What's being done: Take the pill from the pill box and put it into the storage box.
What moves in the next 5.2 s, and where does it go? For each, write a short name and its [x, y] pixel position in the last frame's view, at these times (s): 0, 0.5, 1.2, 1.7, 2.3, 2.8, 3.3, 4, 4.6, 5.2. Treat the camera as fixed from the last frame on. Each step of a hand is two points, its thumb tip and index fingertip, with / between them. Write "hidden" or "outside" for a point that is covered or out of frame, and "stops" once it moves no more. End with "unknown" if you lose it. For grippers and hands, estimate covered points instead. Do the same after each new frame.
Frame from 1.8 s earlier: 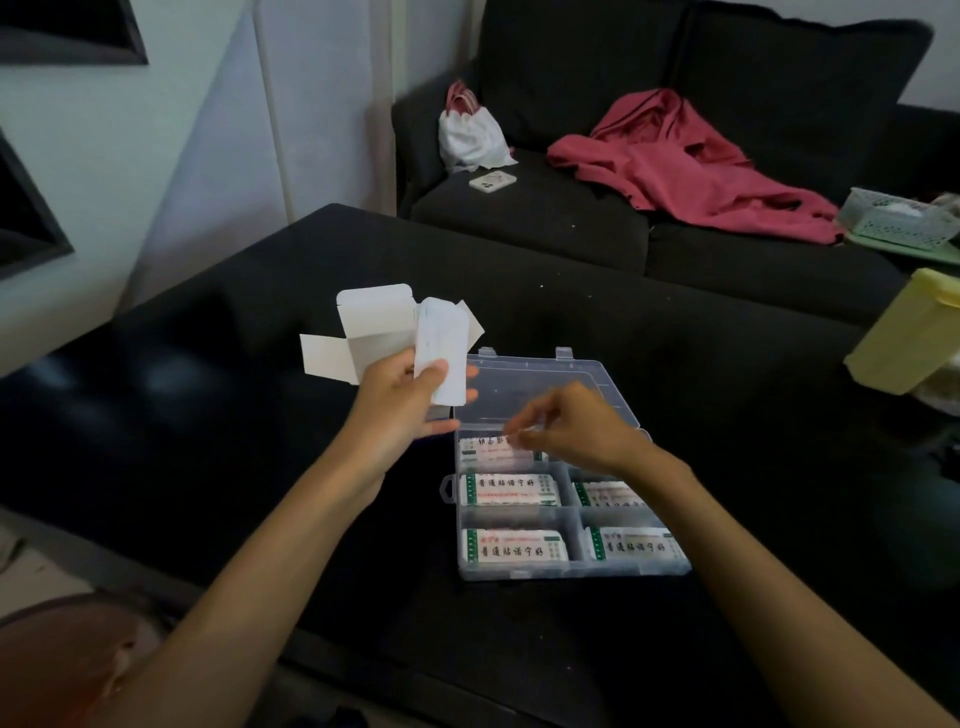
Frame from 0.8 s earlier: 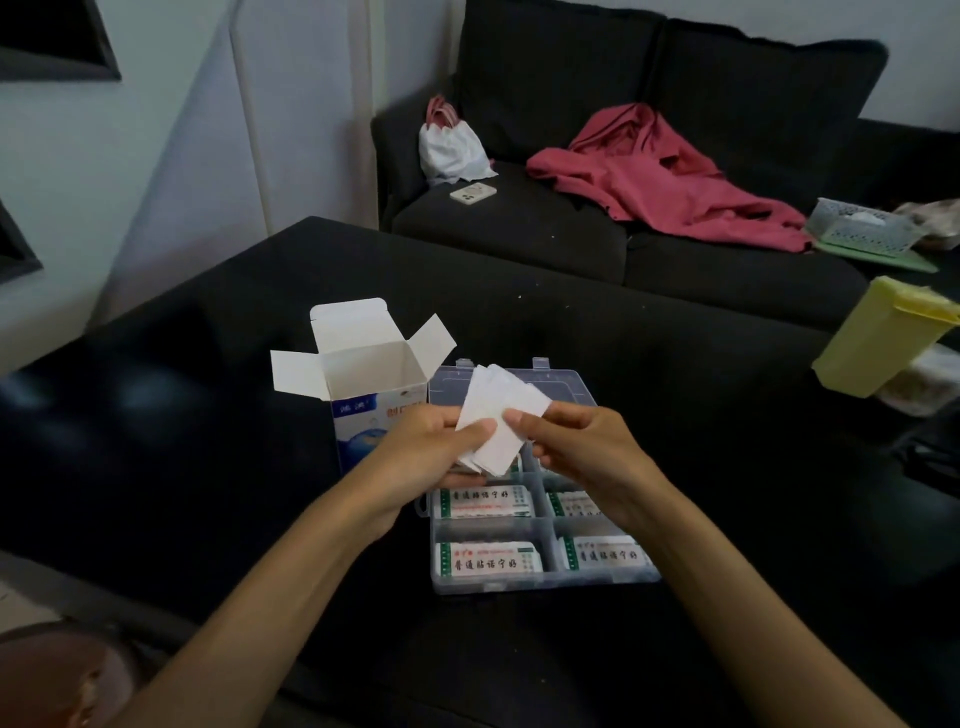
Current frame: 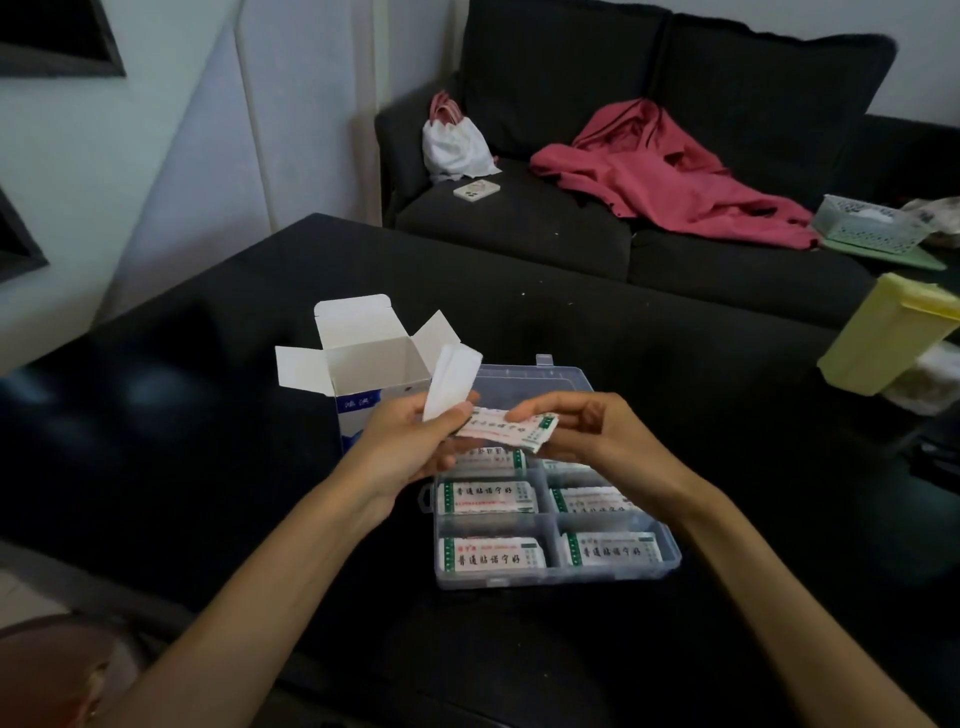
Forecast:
open blue and white cardboard box: [375, 383] [375, 383] [375, 383] [375, 383] [375, 383] [375, 383] [375, 383] [375, 383] [350, 385] [341, 389]
white and green medicine packets: [451, 380] [430, 357] [413, 379] [492, 442] [492, 432] [482, 455] stops
white and green medicine packets: [507, 428] [495, 419] [484, 458] [484, 458] [484, 458] hidden hidden hidden hidden hidden
left hand: [470, 402]/[482, 394] [434, 369]/[445, 365] [413, 366]/[449, 391] [493, 430]/[510, 415] [475, 425]/[475, 408] [449, 434]/[458, 421] [461, 443]/[467, 432] [465, 445]/[475, 432] [323, 379]/[318, 363] [335, 366]/[339, 363]
right hand: [527, 432]/[505, 423] [508, 425]/[494, 396] [485, 427]/[482, 410] [508, 429]/[497, 427] [520, 426]/[511, 411] [513, 441]/[501, 432] [501, 452]/[506, 442] [496, 454]/[500, 445] [405, 405]/[404, 375] [384, 450]/[394, 438]

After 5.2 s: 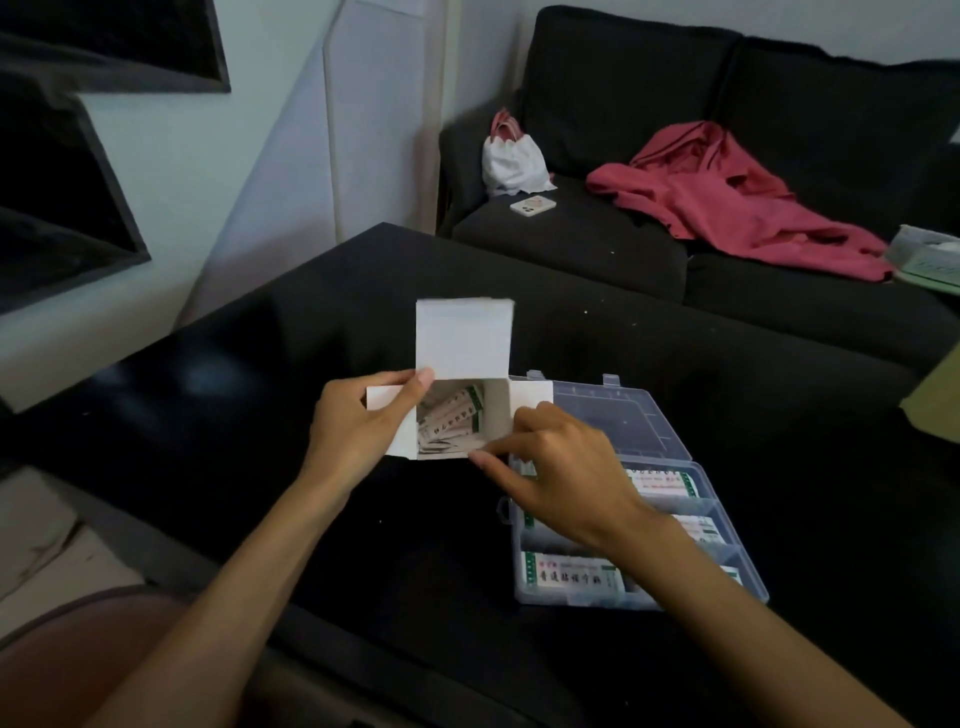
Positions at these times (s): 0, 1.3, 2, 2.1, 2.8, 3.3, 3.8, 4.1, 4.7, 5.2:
open blue and white cardboard box: [462, 399] [451, 397] [459, 420] [462, 419] [466, 409] stops
white and green medicine packets: hidden hidden [457, 381] [464, 375] [514, 361] [636, 425] [678, 446] [695, 481] [694, 579] [690, 580]
left hand: [433, 374]/[432, 371] [429, 361]/[429, 367] [439, 389]/[417, 356] [435, 380]/[414, 355] [452, 361]/[387, 339] [623, 428]/[621, 417] [656, 440]/[665, 440] [669, 507]/[677, 489] [679, 569]/[681, 548] [680, 560]/[682, 536]
right hand: [473, 458]/[477, 448] [485, 446]/[475, 415] [457, 370]/[451, 360] [462, 365]/[458, 359] [516, 357]/[496, 345] [649, 426]/[642, 413] [673, 449]/[653, 452] [701, 469]/[686, 447] [714, 573]/[700, 555] [714, 548]/[706, 527]

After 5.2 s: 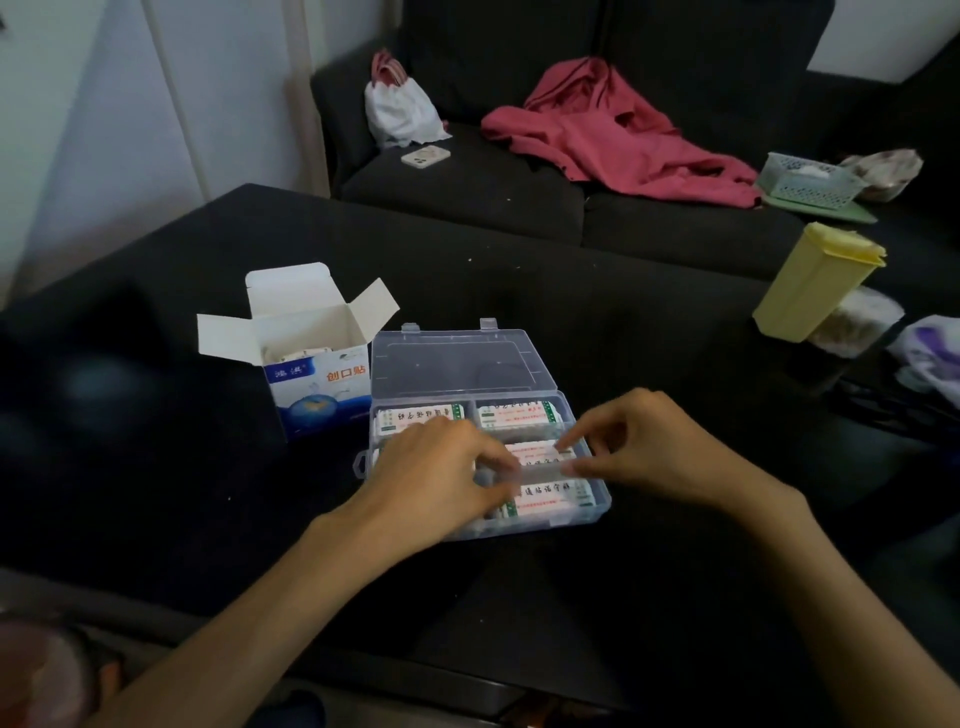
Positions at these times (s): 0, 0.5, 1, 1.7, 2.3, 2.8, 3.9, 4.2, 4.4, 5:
open blue and white cardboard box: [312, 362] [301, 355] [306, 355] [315, 355] [311, 344] [306, 386] [295, 364] stops
white and green medicine packets: hidden hidden hidden hidden hidden [295, 345] [472, 430] [430, 485] [428, 507] [420, 515]
left hand: [522, 481]/[528, 458] [256, 374]/[202, 324] [250, 334]/[256, 339] [260, 354]/[274, 345] [261, 345]/[271, 335] [227, 360]/[196, 315] [441, 421]/[447, 409] [400, 477]/[402, 469] [408, 496]/[413, 487] [401, 505]/[417, 487]
right hand: [556, 464]/[550, 446] [345, 398]/[322, 352] [296, 394]/[302, 393] [301, 427]/[309, 418] [302, 392]/[297, 369] [320, 331]/[311, 320] [516, 428]/[503, 408] [467, 473]/[448, 459] [461, 495]/[447, 477] [446, 502]/[444, 479]

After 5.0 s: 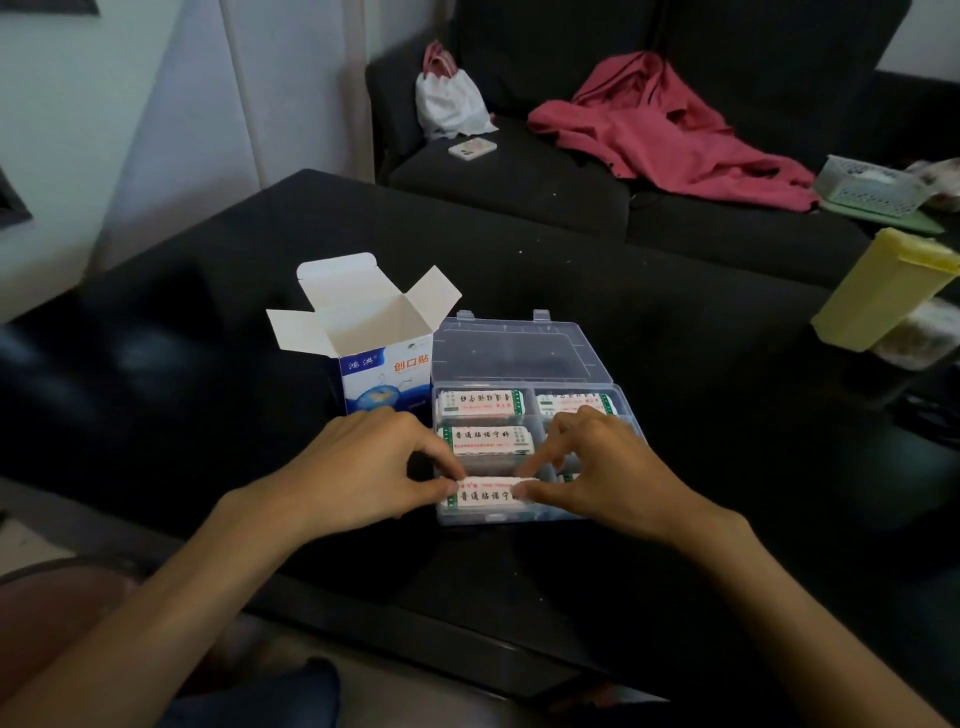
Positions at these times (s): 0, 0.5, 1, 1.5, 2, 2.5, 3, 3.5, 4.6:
open blue and white cardboard box: [379, 344] [379, 344] [371, 315] [352, 335] [346, 360] [350, 358] [347, 346] [355, 338] [369, 311]
white and green medicine packets: hidden hidden hidden hidden hidden hidden hidden [366, 374] [461, 349]
left hand: [470, 483]/[484, 467] [263, 259]/[269, 311] [322, 292]/[319, 280] [312, 316]/[322, 314] [304, 316]/[307, 366] [328, 326]/[331, 344] [316, 307]/[320, 322] [329, 300]/[336, 338] [315, 274]/[275, 254]
right hand: [510, 483]/[506, 462] [433, 362]/[429, 291] [400, 388]/[397, 363] [375, 364]/[362, 360] [384, 407]/[364, 401] [347, 425]/[342, 394] [342, 427]/[335, 424] [367, 374]/[377, 401] [458, 333]/[446, 349]

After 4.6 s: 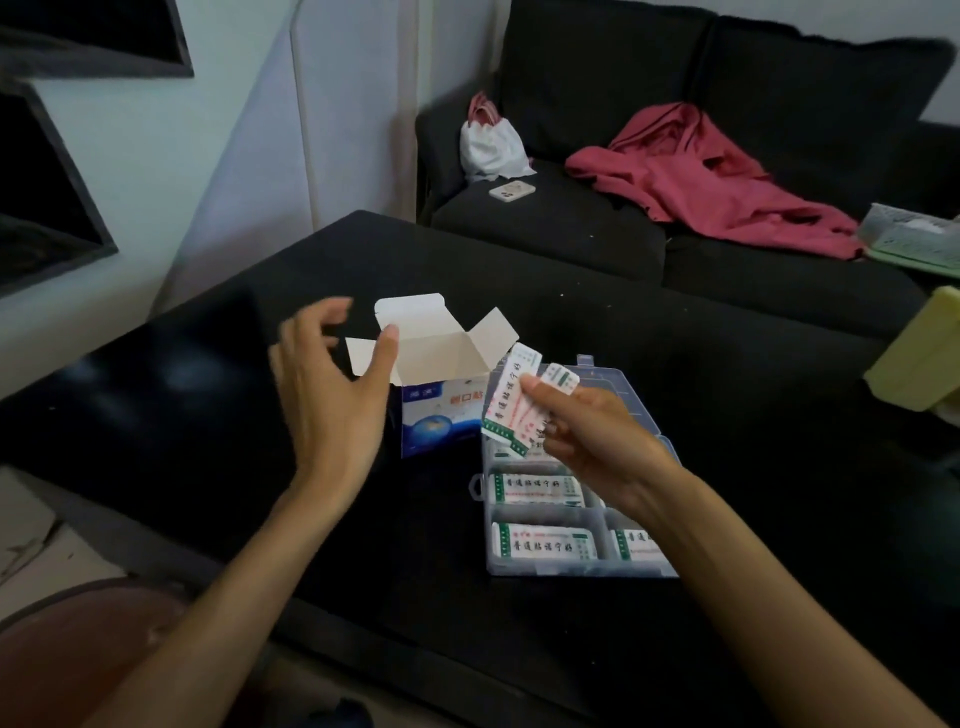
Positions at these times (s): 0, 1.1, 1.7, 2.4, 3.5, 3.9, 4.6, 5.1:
white and green medicine packets: [525, 402] [578, 426] [573, 416] [550, 449] [529, 450] stops
left hand: [390, 325]/[353, 304] [530, 425]/[547, 416] [528, 399]/[534, 395] [515, 434]/[517, 425] [512, 375]/[505, 364] [407, 386]/[409, 366] [403, 370]/[403, 364] [402, 355]/[399, 357]
right hand: [521, 385]/[508, 400] [559, 385]/[565, 351] [574, 404]/[567, 397] [555, 440]/[557, 432] [584, 391]/[572, 382] [472, 410]/[459, 381] [422, 436]/[412, 402] [414, 445]/[420, 435]

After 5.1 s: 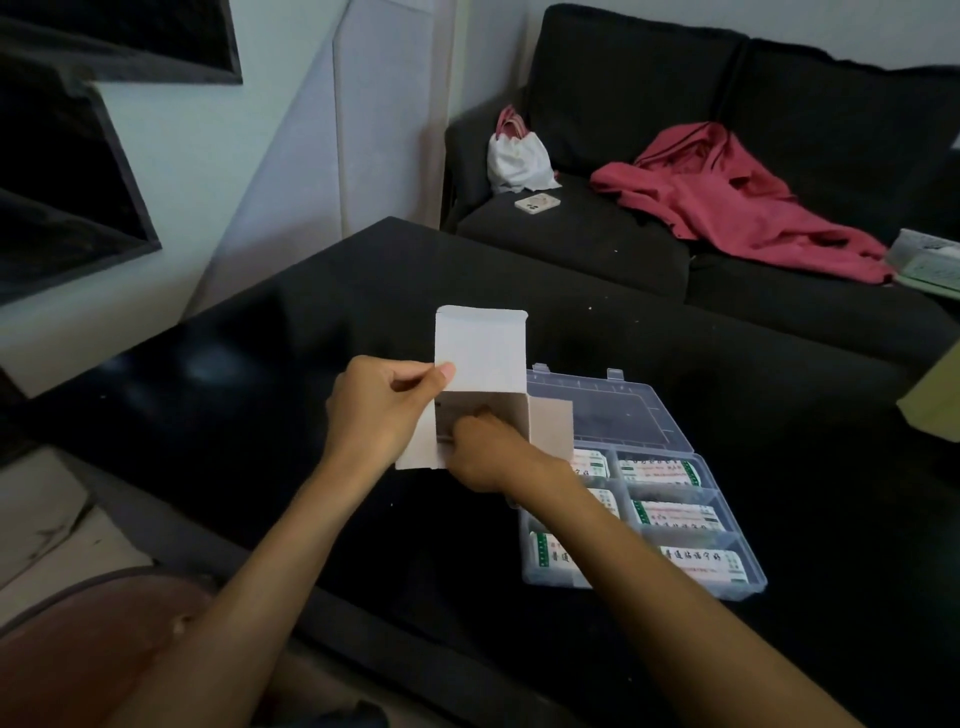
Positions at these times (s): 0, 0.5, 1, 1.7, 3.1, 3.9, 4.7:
open blue and white cardboard box: [482, 402] [466, 386] [468, 397] [482, 389] stops
white and green medicine packets: hidden hidden [469, 367] [573, 434] [673, 454] [685, 516] [661, 512]
left hand: [448, 361]/[442, 363] [430, 343]/[421, 351] [447, 330]/[434, 336] [549, 431]/[548, 431] [632, 432]/[636, 424] [662, 492]/[663, 479] [437, 372]/[378, 322]
right hand: [450, 451]/[454, 441] [471, 412]/[456, 412] [485, 363]/[476, 352] [578, 446]/[571, 415] [679, 448]/[665, 428] [696, 513]/[683, 498] [557, 381]/[540, 334]

